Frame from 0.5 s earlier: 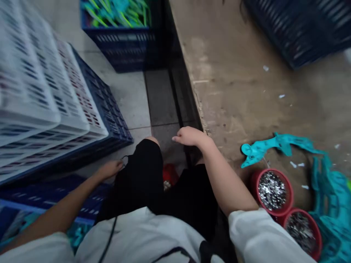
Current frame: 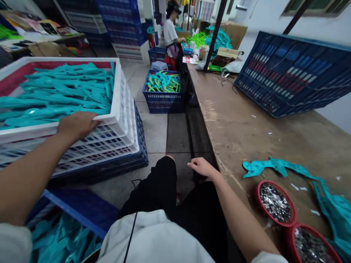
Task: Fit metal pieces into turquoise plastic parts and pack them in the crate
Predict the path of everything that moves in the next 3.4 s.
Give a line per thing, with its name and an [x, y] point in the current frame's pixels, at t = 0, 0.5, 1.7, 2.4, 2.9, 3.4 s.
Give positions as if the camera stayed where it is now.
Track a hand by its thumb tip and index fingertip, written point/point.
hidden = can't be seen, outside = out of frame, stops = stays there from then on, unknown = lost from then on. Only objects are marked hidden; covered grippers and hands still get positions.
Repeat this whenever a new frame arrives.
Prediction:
white crate of turquoise parts: [63, 106] [90, 99] [88, 114] [114, 106] [131, 107] hidden
blue crate with striped liner: [118, 155] [118, 155] [131, 155] [147, 147] [148, 156] hidden
left hand: [99, 117]/[92, 118] [117, 106]/[104, 110] [144, 110]/[131, 112] [124, 131]/[116, 137] [188, 95]/[175, 99] unknown
right hand: [187, 164]/[194, 169] [182, 170]/[185, 173] [181, 170]/[181, 168] [182, 171]/[180, 170] [183, 170]/[181, 169] [175, 177]/[177, 175]

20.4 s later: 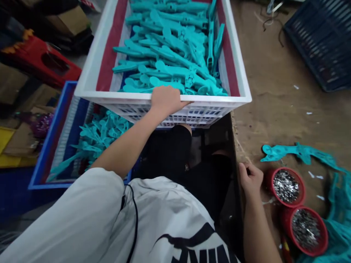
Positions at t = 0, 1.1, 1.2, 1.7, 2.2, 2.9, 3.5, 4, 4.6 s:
white crate of turquoise parts: [167, 55] [187, 55] [181, 56] [160, 48] [144, 43] stops
long turquoise plastic part: hidden hidden hidden hidden [218, 76] outside outside [88, 34] [70, 35]
long turquoise plastic part: hidden hidden hidden hidden [227, 71] outside outside outside [272, 57]
left hand: [189, 98]/[174, 97] [187, 97]/[172, 97] [189, 98]/[172, 98] [193, 102]/[178, 100] [190, 83]/[176, 97] outside/[174, 6] [169, 29]/[161, 3] outside/[130, 17] outside
right hand: [239, 162]/[242, 174] [206, 166]/[210, 171] [206, 166]/[209, 170] [213, 94]/[220, 75] [209, 52]/[217, 43] outside [169, 20]/[174, 31] [229, 0]/[225, 14] [178, 82]/[174, 72]

